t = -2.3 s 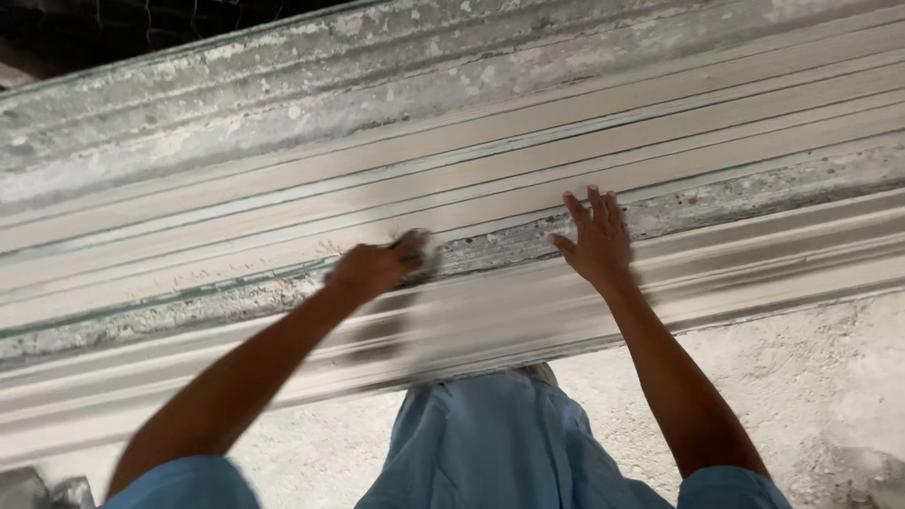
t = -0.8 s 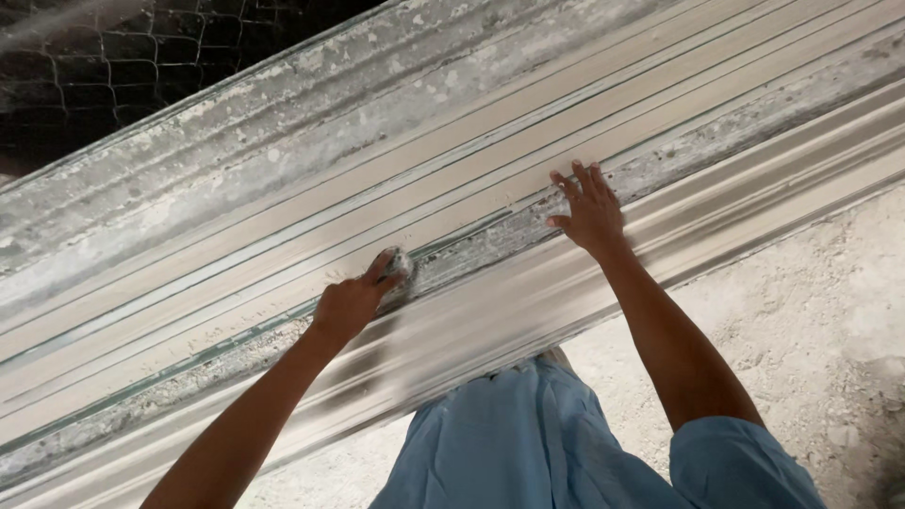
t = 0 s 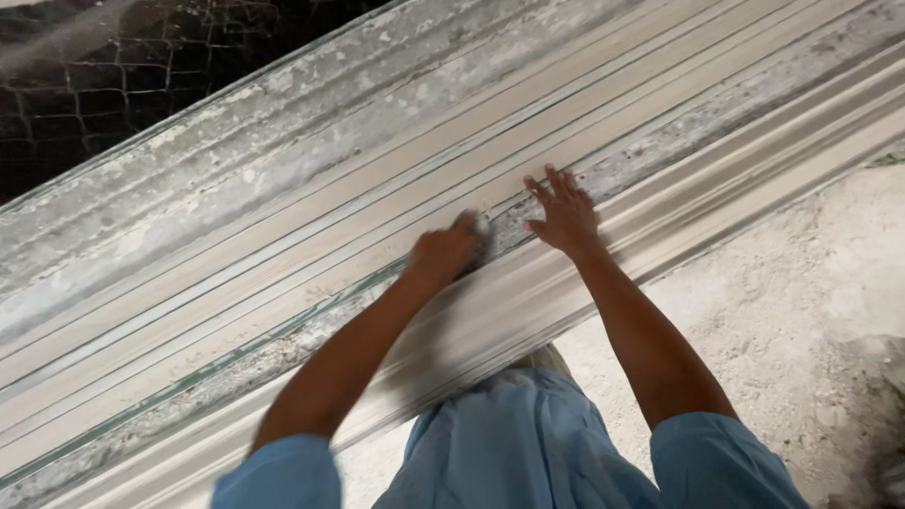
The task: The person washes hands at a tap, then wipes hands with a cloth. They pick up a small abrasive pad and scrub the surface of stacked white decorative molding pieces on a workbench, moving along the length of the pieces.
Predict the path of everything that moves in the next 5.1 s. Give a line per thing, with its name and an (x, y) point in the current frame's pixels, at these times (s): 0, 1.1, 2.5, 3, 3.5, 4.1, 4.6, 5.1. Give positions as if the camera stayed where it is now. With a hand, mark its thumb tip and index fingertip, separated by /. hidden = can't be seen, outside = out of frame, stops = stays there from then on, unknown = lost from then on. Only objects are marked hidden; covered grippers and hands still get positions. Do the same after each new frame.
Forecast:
small scraper with purple and yellow handle: (470, 235) (422, 287) (613, 167) (526, 209) (528, 199) (566, 178) (602, 155) (683, 108)
left hand: (461, 250)/(471, 243) (437, 287)/(433, 274) (607, 180)/(607, 171) (517, 223)/(550, 204) (526, 211)/(554, 198) (559, 189)/(587, 177) (591, 171)/(623, 158) (675, 131)/(689, 121)
right hand: (526, 225)/(526, 177) (622, 168)/(629, 120) (645, 162)/(642, 123) (697, 131)/(701, 85) (699, 129)/(699, 87) (702, 131)/(702, 87) (711, 129)/(712, 84) (733, 115)/(728, 78)

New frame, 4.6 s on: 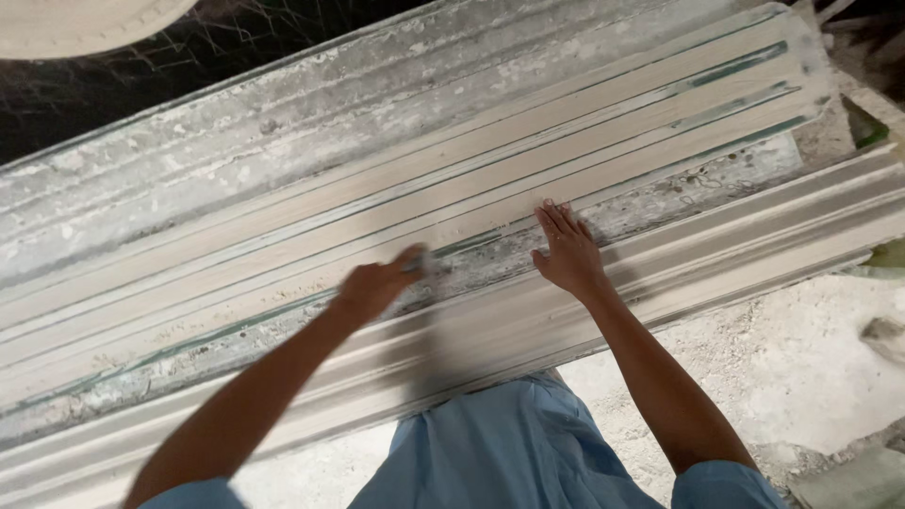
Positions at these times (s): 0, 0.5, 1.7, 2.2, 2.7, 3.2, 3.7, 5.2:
small scraper with purple and yellow handle: (407, 266) (505, 228) (407, 284) (495, 251) (514, 245) (509, 233) (527, 230) (495, 238)
left hand: (392, 281)/(431, 272) (491, 251)/(510, 242) (411, 295)/(415, 286) (490, 266)/(491, 261) (514, 262)/(522, 242) (498, 248)/(535, 237) (506, 250)/(537, 235) (476, 255)/(506, 245)
right hand: (533, 253)/(540, 208) (557, 244)/(561, 203) (595, 226)/(594, 186) (599, 226)/(593, 187) (617, 223)/(614, 194) (631, 241)/(637, 212) (655, 262)/(665, 238) (609, 266)/(609, 251)

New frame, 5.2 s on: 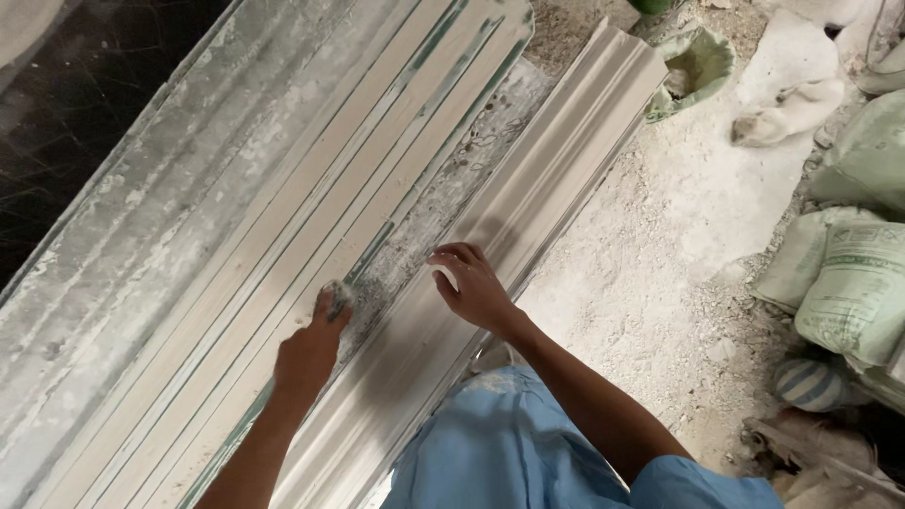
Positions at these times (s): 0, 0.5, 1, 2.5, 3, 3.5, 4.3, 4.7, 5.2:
small scraper with purple and yellow handle: (335, 305) (363, 269) (443, 166) (501, 107) (519, 49) (446, 163) (524, 56) (520, 51) (517, 53)
left hand: (326, 333)/(351, 304) (355, 292)/(377, 269) (438, 194)/(444, 185) (515, 121)/(510, 119) (527, 71)/(523, 51) (444, 189)/(464, 161) (519, 90)/(518, 86) (524, 90)/(524, 71) (538, 72)/(526, 52)
right hand: (435, 276)/(429, 262) (446, 259)/(440, 247) (470, 205)/(462, 191) (541, 77)/(538, 36) (558, 59)/(556, 32) (536, 39)/(521, 47) (560, 29)/(531, 52) (563, 34)/(532, 53) (557, 21)/(526, 45)

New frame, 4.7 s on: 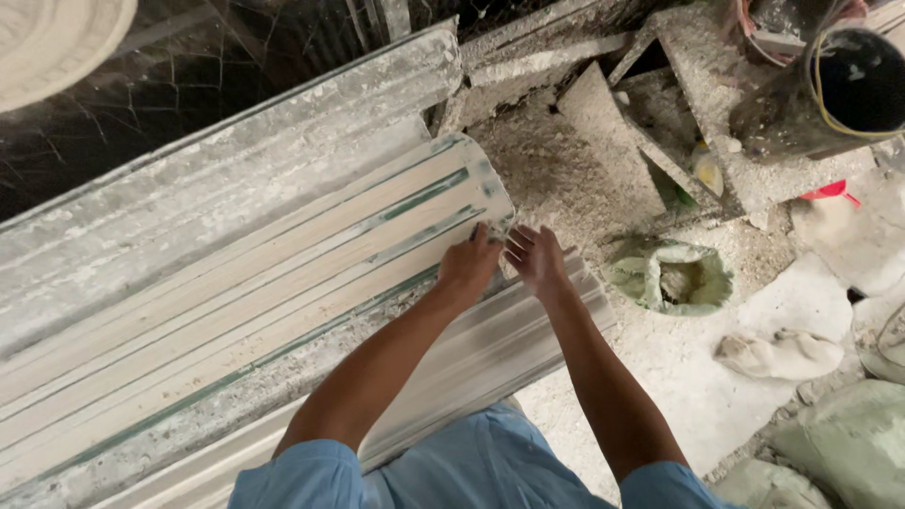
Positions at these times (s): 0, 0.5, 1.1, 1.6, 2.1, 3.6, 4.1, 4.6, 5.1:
small scraper with purple and yellow handle: (488, 235) (486, 234) (509, 231) (482, 179) (489, 216) (512, 230) (497, 176) (454, 132) (445, 263)
left hand: (476, 270)/(485, 253) (496, 259)/(495, 236) (520, 236)/(508, 207) (505, 204)/(494, 193) (495, 218)/(489, 200) (513, 234)/(512, 200) (508, 196)/(499, 177) (466, 148)/(464, 132) (456, 276)/(441, 238)
right hand: (546, 227)/(518, 225) (544, 215)/(513, 218) (526, 191)/(500, 208) (511, 199)/(501, 212) (505, 203)/(497, 211) (537, 176)/(503, 201) (543, 180)/(504, 205) (524, 156)/(492, 184) (492, 145)/(491, 161)

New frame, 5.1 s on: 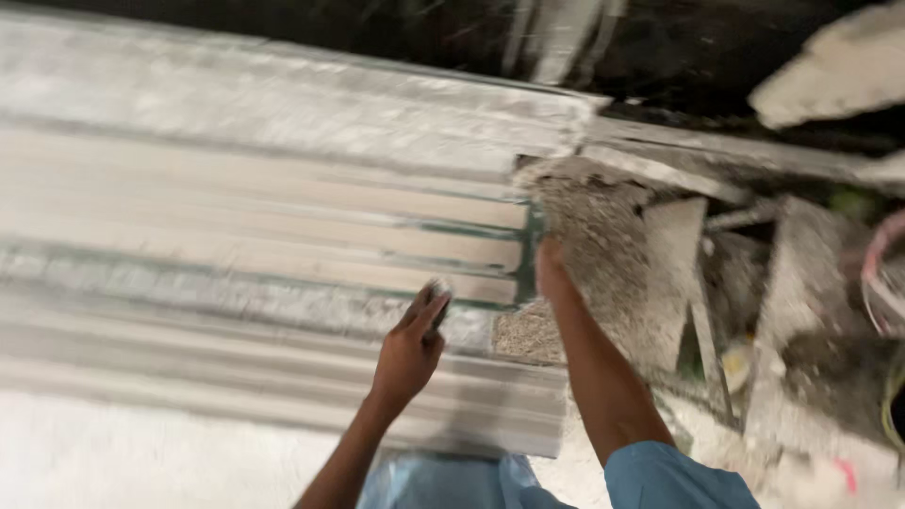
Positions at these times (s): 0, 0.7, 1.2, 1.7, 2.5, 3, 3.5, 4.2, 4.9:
small scraper with purple and yellow handle: (433, 308) (252, 449) outside outside outside outside outside outside outside
left hand: (435, 324)/(444, 285) (265, 458)/(246, 422) outside outside outside outside outside outside outside
right hand: (553, 220)/(543, 231) (515, 241)/(523, 209) (133, 455)/(143, 471) outside outside outside outside outside outside

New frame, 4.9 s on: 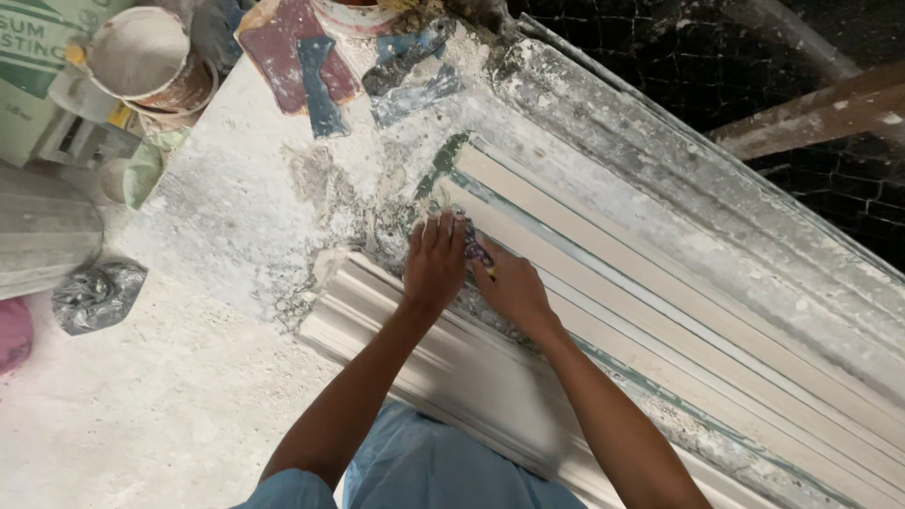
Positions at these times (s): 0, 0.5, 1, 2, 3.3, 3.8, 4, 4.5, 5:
small scraper with purple and yellow handle: (471, 245) (458, 238) (502, 239) (529, 272) (531, 263) (588, 303) (628, 320) (631, 324) (652, 340)
left hand: (455, 234)/(447, 204) (446, 244)/(453, 213) (479, 262)/(517, 240) (504, 272)/(530, 291) (519, 268)/(542, 286) (573, 315)/(604, 330) (622, 337)/(630, 319) (614, 335)/(638, 347) (639, 348)/(651, 359)
right hand: (465, 250)/(471, 220) (468, 257)/(479, 232) (521, 337)/(538, 304) (651, 374)/(697, 364) (652, 373)/(700, 364) (692, 401)/(728, 385) (700, 402)/(736, 388) stops

